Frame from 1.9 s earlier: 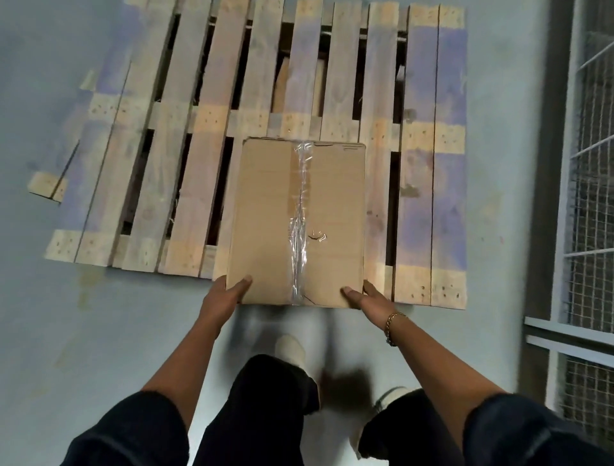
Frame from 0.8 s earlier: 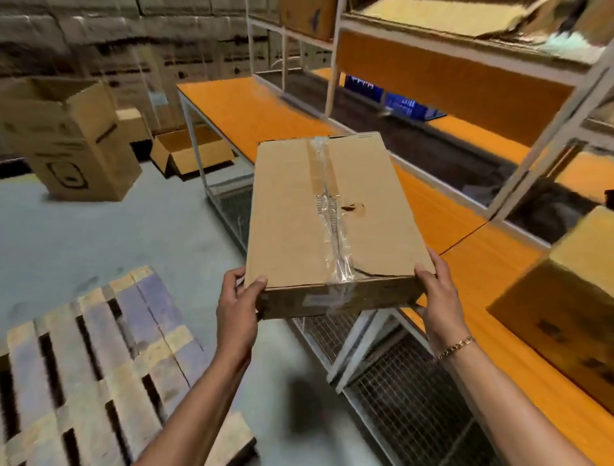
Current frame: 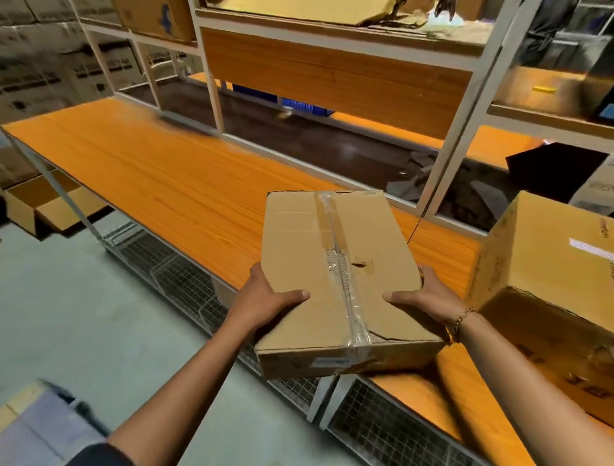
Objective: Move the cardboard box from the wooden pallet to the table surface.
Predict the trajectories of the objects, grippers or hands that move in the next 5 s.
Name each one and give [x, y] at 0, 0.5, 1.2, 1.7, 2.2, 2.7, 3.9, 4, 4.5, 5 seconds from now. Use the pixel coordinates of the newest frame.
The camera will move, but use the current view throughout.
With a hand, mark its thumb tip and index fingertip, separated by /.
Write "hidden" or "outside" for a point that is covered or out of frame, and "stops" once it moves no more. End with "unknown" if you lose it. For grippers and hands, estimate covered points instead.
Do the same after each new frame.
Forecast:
taped brown cardboard battery box: [343, 281] [344, 270] [345, 272] [357, 146] [354, 207] [346, 260] [358, 132] [358, 141] [351, 208] [357, 236]
left hand: [309, 291]/[266, 263] [316, 281]/[271, 250] [315, 218]/[278, 222] [287, 127]/[282, 135] [313, 217]/[275, 208] [318, 288]/[270, 277] [286, 100]/[288, 113] [290, 131]/[283, 135] [297, 239]/[282, 220] [302, 273]/[297, 268]
right hand: [386, 297]/[409, 266] [376, 278]/[405, 248] [365, 215]/[386, 222] [444, 133]/[427, 146] [408, 214]/[427, 197] [393, 284]/[416, 272] [446, 113]/[422, 138] [450, 140]/[423, 152] [401, 234]/[414, 216] [448, 239]/[424, 248]

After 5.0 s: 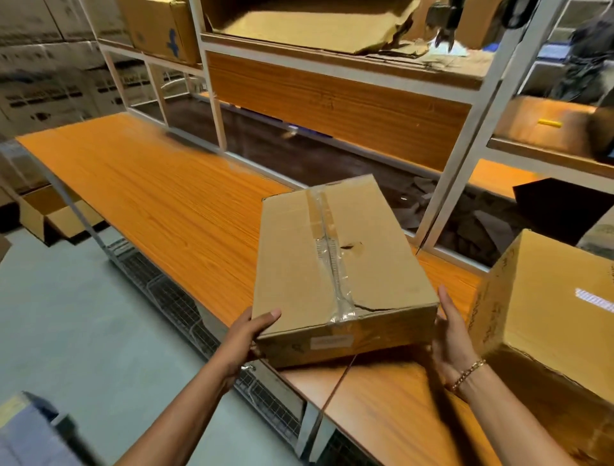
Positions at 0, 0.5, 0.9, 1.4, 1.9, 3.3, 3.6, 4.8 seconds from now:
taped brown cardboard battery box: [341, 274] [316, 258] [314, 252] [317, 252] [319, 249] [329, 236] [319, 233] [326, 175]
left hand: [279, 311]/[275, 304] [256, 273]/[290, 286] [307, 222]/[301, 226] [311, 181]/[291, 195] [306, 178]/[301, 190] [284, 115]/[317, 149] [249, 92]/[296, 118] [310, 210]/[281, 186]
right hand: [436, 285]/[413, 290] [346, 253]/[356, 229] [325, 221]/[328, 225] [320, 178]/[326, 195] [316, 170]/[312, 183] [372, 133]/[342, 178] [384, 95]/[344, 182] [344, 197]/[355, 181]

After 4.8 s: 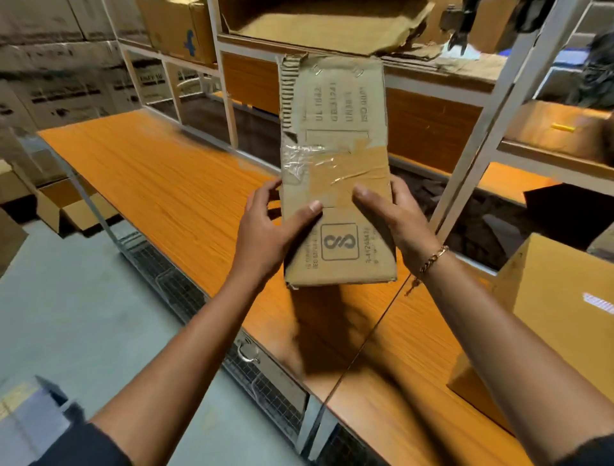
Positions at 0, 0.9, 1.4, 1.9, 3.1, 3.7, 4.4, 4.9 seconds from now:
taped brown cardboard battery box: [336, 171] [333, 246] [328, 246] [327, 259] [316, 185] [319, 176] [324, 250] [322, 254]
left hand: [319, 203]/[292, 181] [305, 245]/[293, 215] [322, 204]/[318, 197] [314, 179]/[305, 199] [290, 153]/[299, 151] [306, 245]/[287, 199] [307, 239]/[292, 225] [324, 224]/[281, 190]
right hand: [352, 192]/[364, 178] [395, 223]/[364, 213] [325, 204]/[334, 201] [326, 182]/[330, 194] [356, 153]/[341, 161] [337, 210]/[341, 198] [345, 233]/[347, 217] [347, 231]/[344, 212]

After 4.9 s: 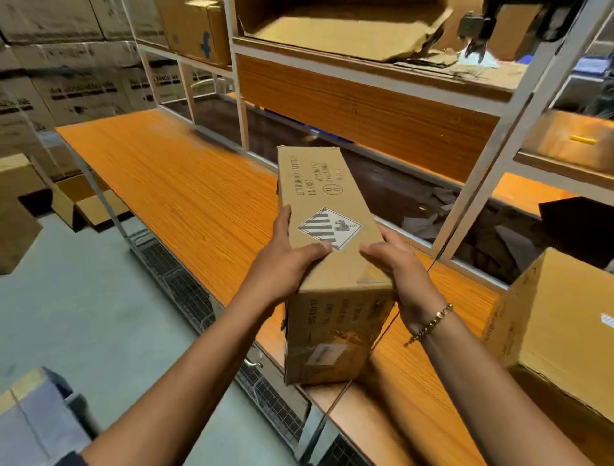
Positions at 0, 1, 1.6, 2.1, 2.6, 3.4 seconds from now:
taped brown cardboard battery box: [331, 264] [236, 275] [247, 250] [385, 218] outside outside
left hand: [335, 234]/[292, 197] [151, 286]/[180, 296] [168, 265]/[185, 268] unknown
right hand: [358, 242]/[355, 222] [300, 306]/[309, 300] [328, 297]/[325, 290] [552, 317]/[508, 290] outside outside

